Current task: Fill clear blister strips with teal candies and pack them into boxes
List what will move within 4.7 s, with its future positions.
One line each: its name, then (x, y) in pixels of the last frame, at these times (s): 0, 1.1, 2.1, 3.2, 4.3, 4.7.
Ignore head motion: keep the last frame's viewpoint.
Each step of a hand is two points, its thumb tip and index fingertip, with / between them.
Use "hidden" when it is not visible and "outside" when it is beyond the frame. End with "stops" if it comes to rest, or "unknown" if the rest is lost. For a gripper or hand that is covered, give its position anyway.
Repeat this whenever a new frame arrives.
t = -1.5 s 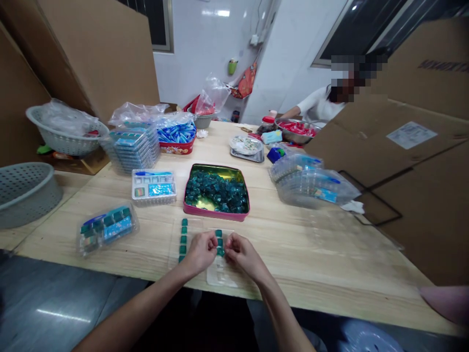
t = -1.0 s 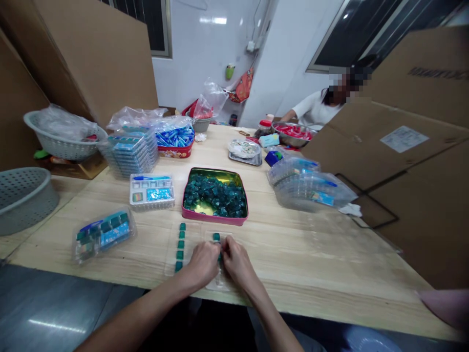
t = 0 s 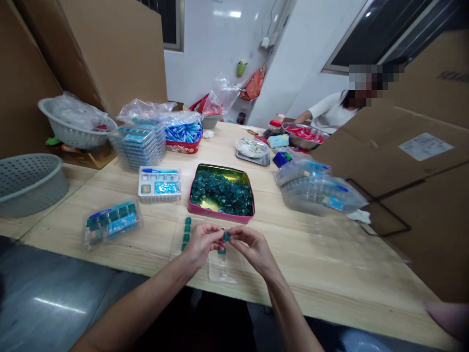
clear blister strip with teal candies: (226, 260) (226, 260) (226, 260) (226, 260) (220, 277) (210, 229)
teal square candy: (221, 251) (221, 251) (221, 251) (221, 251) (220, 273) (210, 225)
teal square candy: (226, 237) (223, 257) (223, 257) (223, 257) (223, 286) (225, 230)
teal square candy: hidden (228, 204) (231, 249) (223, 265) (228, 300) (238, 235)
left hand: (226, 232)/(222, 234) (218, 257)/(221, 265) (232, 252)/(231, 245) (215, 264)/(220, 267) (194, 264)/(210, 253) (187, 223)/(190, 218)
right hand: (230, 240)/(229, 234) (231, 204)/(228, 204) (231, 252)/(232, 247) (231, 265)/(224, 268) (233, 303)/(226, 293) unknown

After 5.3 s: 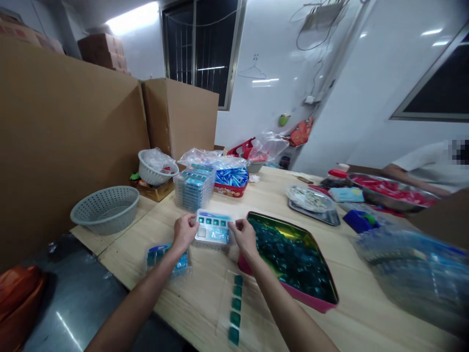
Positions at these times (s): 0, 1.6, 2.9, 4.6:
clear blister strip with teal candies: (237, 308) (242, 324) (179, 236) hidden
left hand: (197, 223)/(197, 218) (228, 328)/(234, 295) (160, 232)/(159, 226) unknown
right hand: (230, 222)/(232, 226) outside (199, 226)/(201, 221) outside

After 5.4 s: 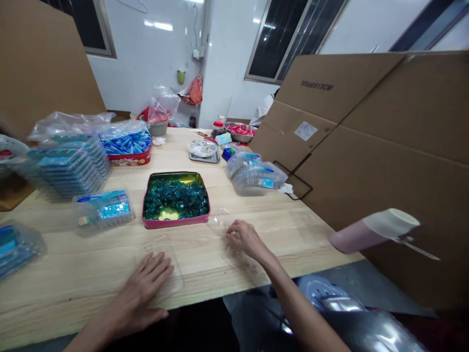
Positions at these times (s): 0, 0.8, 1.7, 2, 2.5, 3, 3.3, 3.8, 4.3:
clear plastic blister strip: (158, 264) (157, 258) (157, 258) (157, 258) (157, 258) (157, 258) (157, 258) (141, 277) (153, 274)
clear plastic blister strip: (234, 244) (239, 250) (240, 250) (236, 247) (246, 255) (243, 254) (218, 260) (195, 266) (176, 270)
left hand: (160, 309)/(176, 268) (229, 283)/(222, 250) (234, 276)/(225, 247) (235, 276)/(225, 247) (226, 242)/(229, 240) (222, 239)/(225, 247) (188, 268)/(192, 280) (167, 303)/(166, 259) (174, 308)/(178, 270)
right hand: (230, 236)/(228, 237) (232, 233)/(228, 237) (230, 231)/(228, 238) (229, 232)/(227, 237) (267, 208)/(265, 214) (253, 264)/(254, 259) (250, 264)/(251, 260) (207, 271)/(205, 251) (202, 224)/(196, 222)

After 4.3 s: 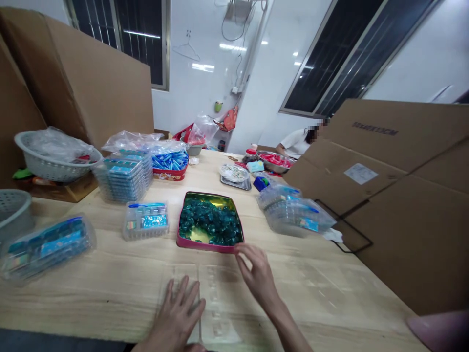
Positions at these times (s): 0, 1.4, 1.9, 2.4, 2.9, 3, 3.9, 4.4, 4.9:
teal square candy: hidden (191, 235) (175, 237) (184, 248) (191, 271) (191, 273) (182, 262) (176, 268) (177, 264)
left hand: (197, 349)/(204, 302) (194, 240)/(193, 240) (176, 236)/(177, 234) (187, 250)/(184, 249) (191, 272)/(190, 269) (192, 274)/(190, 273) (181, 263)/(178, 264) (171, 262)/(174, 267) (176, 267)/(182, 266)
right hand: (239, 257)/(232, 253) (195, 233)/(193, 236) (220, 200)/(217, 200) (186, 252)/(188, 253) (194, 268)/(196, 268) (193, 269)/(196, 269) (183, 256)/(190, 253) (186, 263)/(182, 264) (201, 247)/(196, 250)

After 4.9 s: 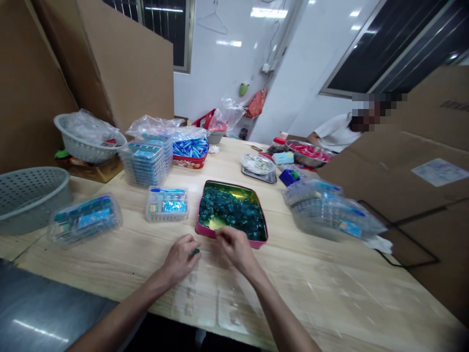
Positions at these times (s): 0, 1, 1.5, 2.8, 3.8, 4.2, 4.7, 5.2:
teal square candy: hidden (218, 241) (206, 250) (202, 250) (196, 259) stops
teal square candy: hidden hidden hidden hidden hidden hidden (208, 228) (204, 251)
left hand: (195, 253)/(201, 253) (208, 244)/(214, 240) (208, 254)/(204, 247) (203, 249)/(198, 247) (190, 261)/(196, 258) (196, 260)/(199, 265) (199, 245)/(201, 248) (207, 252)/(204, 250)
right hand: (222, 237)/(215, 239) (220, 244)/(221, 242) (206, 254)/(211, 251) (206, 247)/(213, 249) (207, 256)/(203, 255) (215, 220)/(211, 222) (212, 229)/(214, 229) (209, 250)/(207, 249)

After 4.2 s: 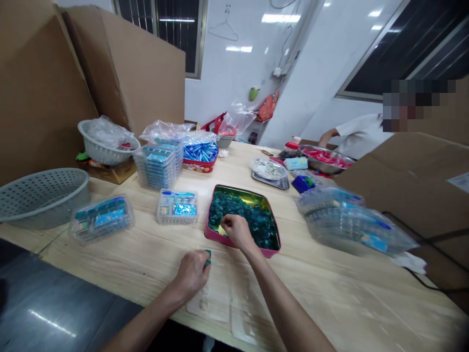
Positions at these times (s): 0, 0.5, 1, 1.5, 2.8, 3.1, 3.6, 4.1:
teal square candy: hidden (220, 233) (218, 257) (216, 262) (208, 276) (203, 276) stops
teal square candy: hidden hidden hidden hidden hidden hidden (217, 243) (211, 266)
left hand: (206, 265)/(209, 269) (209, 250)/(212, 253) (218, 257)/(215, 255) (215, 261)/(212, 263) (203, 274)/(207, 279) (202, 273)/(206, 277) (211, 251)/(213, 244) (211, 272)/(208, 268)
right hand: (225, 225)/(221, 227) (223, 234)/(225, 234) (221, 255)/(218, 254) (219, 261)/(220, 267) (221, 254)/(219, 258) (227, 225)/(223, 225) (219, 248)/(223, 243) (212, 275)/(218, 267)

